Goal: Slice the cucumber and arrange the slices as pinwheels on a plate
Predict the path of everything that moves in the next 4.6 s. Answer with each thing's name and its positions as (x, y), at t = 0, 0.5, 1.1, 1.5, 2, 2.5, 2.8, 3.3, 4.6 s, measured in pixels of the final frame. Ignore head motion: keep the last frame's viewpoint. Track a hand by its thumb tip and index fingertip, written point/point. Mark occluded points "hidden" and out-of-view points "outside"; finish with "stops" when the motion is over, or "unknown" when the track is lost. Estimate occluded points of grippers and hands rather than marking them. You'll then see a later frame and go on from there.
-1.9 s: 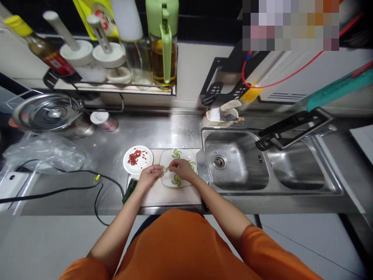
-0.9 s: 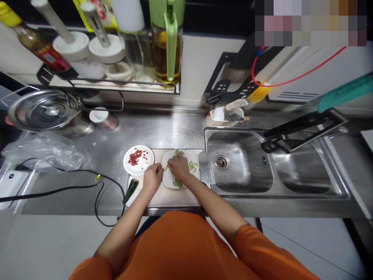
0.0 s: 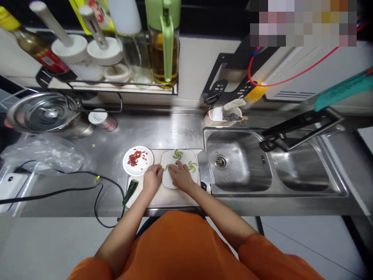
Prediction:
thin cucumber slice: hidden (154, 173) (155, 174) (161, 178) (168, 178) (167, 172) (166, 168) stops
left hand: (161, 169)/(162, 167) (151, 175)/(152, 171) (153, 176)/(152, 175) (158, 179)/(158, 179) (163, 173)/(163, 177) (167, 173)/(165, 169) (164, 168)/(164, 165) stops
right hand: (174, 173)/(168, 168) (176, 174)/(173, 171) (176, 181)/(173, 178) (170, 178)/(168, 175) (171, 176)/(169, 178) (171, 174)/(170, 176) (170, 170)/(168, 171) stops

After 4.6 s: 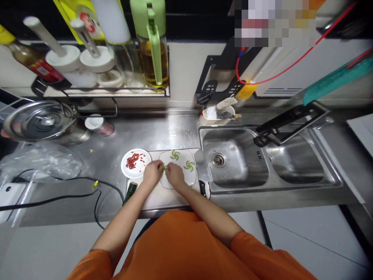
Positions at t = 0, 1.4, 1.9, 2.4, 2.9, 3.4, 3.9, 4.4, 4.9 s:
red goji berry: hidden hidden hidden (135, 165) (163, 170) stops
left hand: (162, 166)/(163, 166) (134, 173)/(134, 171) (133, 167)/(133, 165) (133, 167)/(134, 167) (164, 171)/(164, 170) (165, 170)/(165, 169) (165, 171)/(165, 170) (158, 169)/(158, 167) (135, 160)/(135, 157)
right hand: (169, 168)/(167, 169) (210, 184)/(208, 184) (213, 183)/(212, 184) (212, 183)/(211, 184) (212, 183)/(211, 184) (212, 184)/(211, 184) (212, 183)/(211, 184) (212, 184)/(212, 184) (217, 184)/(216, 186)

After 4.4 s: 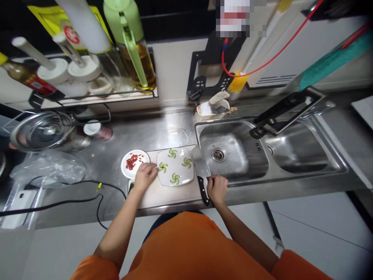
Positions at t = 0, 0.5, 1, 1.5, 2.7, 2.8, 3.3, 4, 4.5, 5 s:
red goji berry: hidden hidden (139, 159) (172, 154) stops
left hand: (156, 168)/(156, 166) (134, 160)/(134, 158) (139, 160)/(141, 158) (169, 156)/(171, 154) (170, 154)/(171, 151) (170, 154)/(171, 151) (170, 153)/(171, 151) (171, 153)/(171, 151) (170, 153)/(170, 150) (134, 162)/(133, 161)
right hand: (211, 179)/(210, 179) (214, 179)/(214, 180) (198, 168)/(197, 167) (175, 154)/(174, 154) (175, 152)/(174, 153) (175, 152)/(174, 153) (176, 152)/(175, 154) (176, 153)/(174, 153) (177, 152)/(175, 153) (178, 162)/(176, 162)

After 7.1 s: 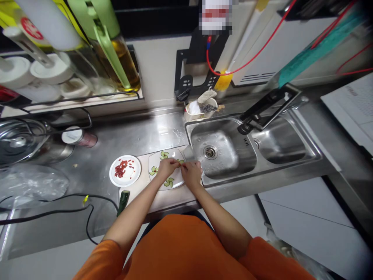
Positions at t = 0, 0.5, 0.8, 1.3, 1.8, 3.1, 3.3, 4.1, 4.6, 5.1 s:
left hand: (178, 163)/(179, 163) (178, 162)/(179, 163) (178, 162)/(179, 163) (178, 161)/(179, 163) (157, 165)/(158, 165) (164, 181)/(166, 182) (166, 182)/(168, 184) stops
right hand: (182, 165)/(182, 165) (182, 165)/(182, 165) (182, 165)/(181, 165) (183, 165)/(182, 165) (178, 170)/(177, 170) (171, 179)/(170, 179) (171, 181)/(171, 181) (172, 181)/(172, 183) stops

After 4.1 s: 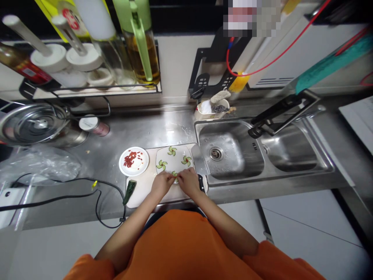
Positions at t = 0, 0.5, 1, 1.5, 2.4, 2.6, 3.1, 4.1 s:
left hand: (174, 178)/(174, 179) (173, 177)/(174, 179) (172, 177)/(173, 180) (165, 180)/(166, 180) (154, 186)/(155, 181) stops
right hand: (178, 176)/(178, 178) (178, 175)/(179, 178) (179, 176)/(180, 177) (183, 177)/(183, 179) (193, 178)/(191, 181) (193, 178)/(192, 178) unknown

